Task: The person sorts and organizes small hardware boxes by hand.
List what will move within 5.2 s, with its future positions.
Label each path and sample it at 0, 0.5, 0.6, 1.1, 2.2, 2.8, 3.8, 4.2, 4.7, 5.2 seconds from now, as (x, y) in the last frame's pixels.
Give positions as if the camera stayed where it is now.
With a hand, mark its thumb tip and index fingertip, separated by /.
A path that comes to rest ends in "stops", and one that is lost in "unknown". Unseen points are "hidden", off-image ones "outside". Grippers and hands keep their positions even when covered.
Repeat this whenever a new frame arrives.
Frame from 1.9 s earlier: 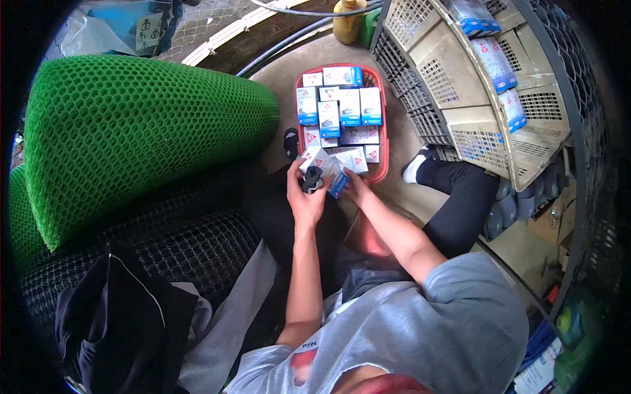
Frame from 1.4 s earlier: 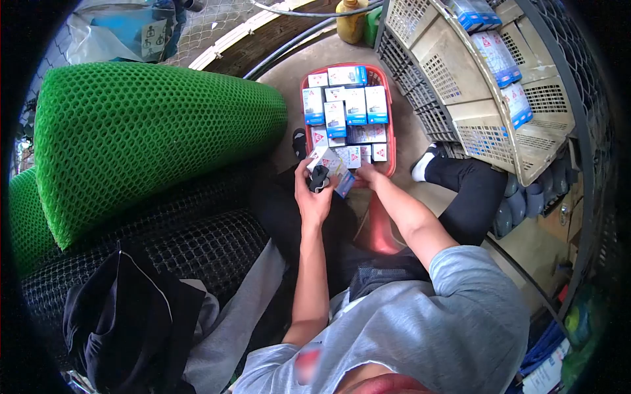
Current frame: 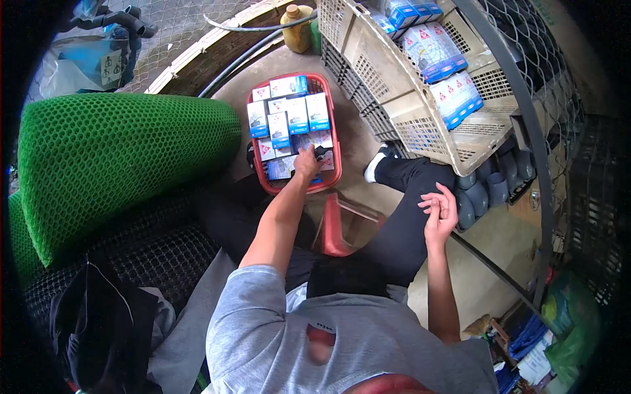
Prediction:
black cloth glove: (320, 153) (321, 152) (320, 152) (304, 155) (301, 233) (294, 238) (281, 197) (281, 192) stops
white and blue hardware box: (307, 145) (306, 145) (306, 145) (302, 145) (318, 208) (314, 214) (341, 155) (326, 85) (322, 81) (311, 80)
left hand: (323, 163)/(312, 147) (326, 161)/(314, 147) (326, 161)/(313, 147) (311, 159)/(292, 142) (303, 233)/(298, 205) (303, 238)/(293, 213) (294, 200)/(283, 182) (290, 194)/(281, 180) stops
right hand: (436, 197)/(439, 183) (435, 195)/(439, 178) (434, 194)/(439, 177) (434, 194)/(439, 176) (323, 224)/(309, 201) (319, 230)/(308, 205) (338, 161)/(348, 139) (321, 91)/(335, 73) (315, 78)/(337, 69) (305, 92)/(323, 66)

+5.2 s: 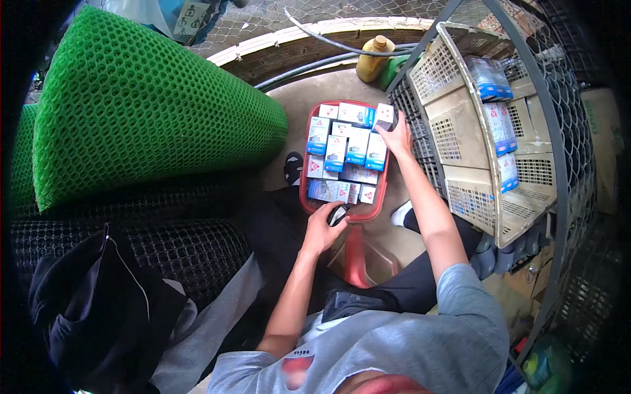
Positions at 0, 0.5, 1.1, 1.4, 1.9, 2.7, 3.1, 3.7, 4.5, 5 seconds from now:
black cloth glove: (337, 215) (334, 209) (481, 272) (488, 290) (478, 284) (477, 280) (480, 273) (433, 258) (461, 242) (397, 245)
white and blue hardware box: hidden hidden (482, 154) (482, 154) (464, 156) (463, 153) (521, 171) (402, 266) (409, 297) (388, 285)
left hand: (348, 219)/(341, 204) (343, 210)/(339, 199) (496, 257)/(505, 244) (510, 176)/(521, 164) (458, 147)/(467, 153) (466, 154)/(466, 150) (503, 161)/(530, 157) (382, 309)/(383, 253) (391, 312)/(393, 273) (360, 307)/(399, 295)
right hand: (377, 128)/(400, 110) (375, 141)/(389, 121) (497, 266)/(486, 252) (503, 289)/(498, 270) (490, 295)/(481, 274) (491, 289)/(483, 269) (497, 278)/(490, 256) (412, 298)/(427, 261) (473, 256)/(459, 227) (424, 236)/(400, 221)

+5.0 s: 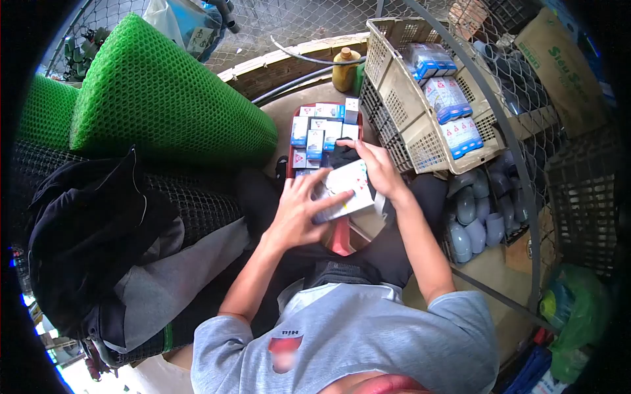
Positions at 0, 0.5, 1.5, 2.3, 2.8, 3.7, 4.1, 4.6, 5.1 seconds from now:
black cloth glove: (344, 158) (382, 140) (338, 157) (340, 150) (335, 158) (377, 202) (334, 177) (260, 165) (261, 166)
white and blue hardware box: (342, 191) (350, 177) (332, 194) (324, 202) (296, 176) (320, 174) stops
left hand: (324, 223)/(351, 194) (349, 198)/(333, 160) (314, 181)/(317, 150) (303, 189)/(313, 148) (323, 194)/(266, 167) (317, 191)/(326, 172) (334, 189)/(337, 179) (258, 163)/(259, 159) (259, 161)/(261, 156)
right hand: (360, 141)/(344, 141) (372, 175)/(377, 146) (357, 181)/(351, 153) (350, 168)/(343, 137) (344, 174)/(321, 171) (386, 192)/(377, 191) (351, 185)/(354, 177) (335, 184)/(335, 182) (335, 172)/(341, 161)

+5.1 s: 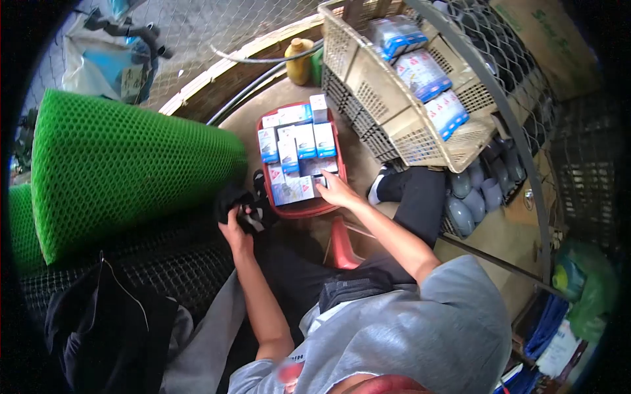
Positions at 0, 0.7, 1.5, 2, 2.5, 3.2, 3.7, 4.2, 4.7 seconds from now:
black cloth glove: (240, 210) (242, 209) (258, 211) (301, 187) (335, 160) (362, 196) (366, 207) (377, 233) (358, 211)
white and blue PVC hardware box: (417, 78) (414, 76) (441, 72) (425, 130) (357, 205) (370, 223) (378, 212) (382, 244) (373, 189)
left hand: (236, 205)/(236, 199) (222, 210)/(233, 199) (232, 212)/(249, 191) (294, 204)/(307, 177) (343, 201)/(345, 169) (367, 227)/(366, 195) (362, 233)/(364, 208) (373, 240)/(387, 205) (388, 256)/(413, 222)
right hand: (319, 186)/(322, 171) (413, 85)/(432, 70) (463, 85)/(445, 77) (461, 151)/(415, 128) (371, 211)/(361, 177) (389, 201)/(379, 168) (395, 190)/(372, 187) (373, 241)/(378, 204) (399, 191)/(376, 185)

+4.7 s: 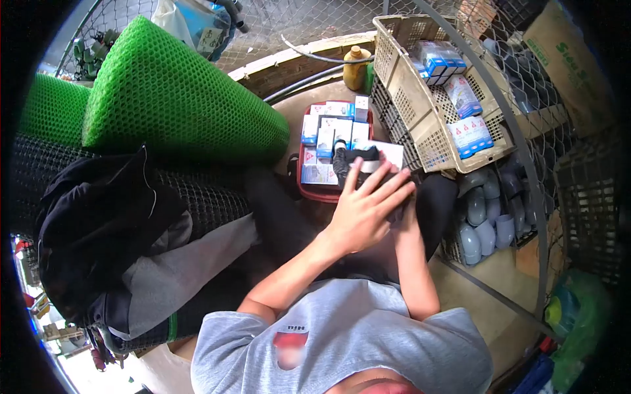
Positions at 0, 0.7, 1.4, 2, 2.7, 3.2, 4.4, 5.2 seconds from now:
black cloth glove: (363, 167) (392, 178) (408, 212) (326, 204) (335, 203) (297, 151) (306, 137) (374, 175)
white and blue PVC hardware box: (383, 163) (408, 154) (416, 181) (361, 188) (347, 167) stops
white and blue PVC hardware box: (462, 97) (462, 97) (462, 97) (462, 97) (462, 97) (461, 96) (444, 118) (406, 162)
left hand: (382, 219)/(408, 188) (384, 198)/(407, 160) (398, 222)/(424, 194) (321, 204)/(333, 190) (328, 203)/(338, 191) (286, 143)/(294, 136) (284, 159)/(316, 111) (371, 183)/(386, 154)
right hand: (405, 170)/(387, 163) (426, 175)/(398, 152) (426, 204)/(412, 192) (364, 186)/(375, 176) (348, 184)/(353, 174) (456, 96)/(463, 91) (453, 129)/(444, 106) (429, 151)/(395, 132)

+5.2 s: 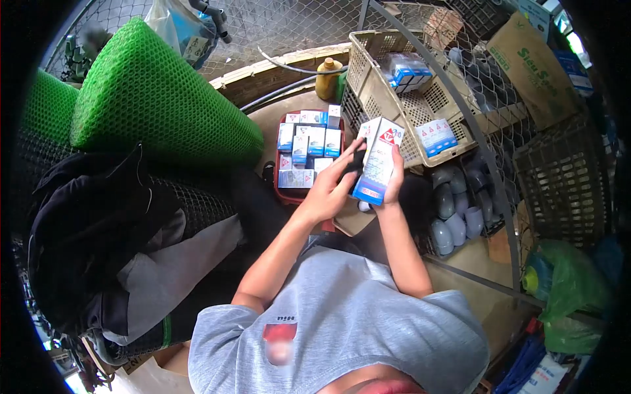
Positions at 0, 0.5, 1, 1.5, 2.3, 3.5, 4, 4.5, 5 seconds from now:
black cloth glove: (355, 167) (346, 149) (368, 159) (344, 167) (346, 136) (360, 159) (327, 149) (340, 198) (328, 195)
white and blue PVC hardware box: (379, 161) (364, 142) (363, 146) (362, 165) (350, 168) (352, 198) (350, 191) (353, 164) (344, 151)
left hand: (353, 174)/(364, 150) (383, 187)/(389, 172) (371, 180)/(383, 164) (346, 172)/(346, 149) (344, 150)/(350, 120) (349, 162)/(368, 152) (329, 151)/(342, 142) (301, 155)/(337, 147) (309, 181)/(323, 180)
right hand: (399, 146)/(370, 132) (371, 154)/(353, 143) (386, 151)/(362, 146) (393, 153)/(366, 148) (366, 152)/(348, 141) (362, 178)/(350, 164) (371, 180)/(356, 172) (339, 168)/(367, 139) (334, 155)/(355, 138)

